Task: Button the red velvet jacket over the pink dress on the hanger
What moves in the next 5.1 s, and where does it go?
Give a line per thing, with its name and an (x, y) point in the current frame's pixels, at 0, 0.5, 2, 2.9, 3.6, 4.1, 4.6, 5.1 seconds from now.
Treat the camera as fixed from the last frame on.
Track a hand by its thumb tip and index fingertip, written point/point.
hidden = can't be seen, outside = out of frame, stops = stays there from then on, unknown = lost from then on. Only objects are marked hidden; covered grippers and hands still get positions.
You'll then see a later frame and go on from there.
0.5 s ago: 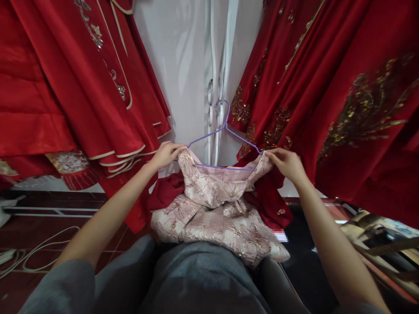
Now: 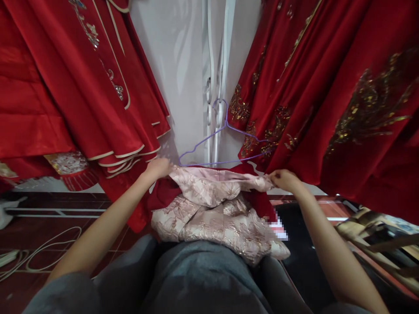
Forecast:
left hand: (173, 165)/(168, 170) (225, 174)/(222, 175) (221, 181)/(217, 184) (225, 181)/(221, 186) (163, 158)/(167, 160) (168, 150)/(172, 154) (184, 151)/(185, 152) (174, 178)/(167, 177)
right hand: (272, 178)/(269, 180) (260, 158)/(258, 160) (279, 154)/(277, 153) (268, 148)/(266, 148) (257, 145)/(256, 145) stops

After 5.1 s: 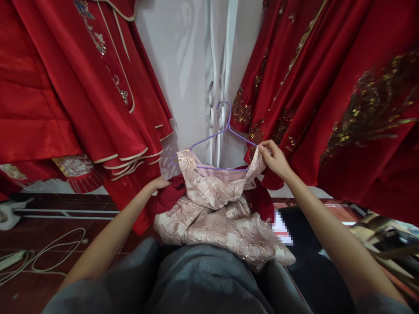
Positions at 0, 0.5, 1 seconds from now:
dark red velvet jacket: (170, 194) (168, 179) (186, 182)
left hand: (177, 179)/(170, 178) (167, 150)/(165, 152) (199, 154)/(193, 157)

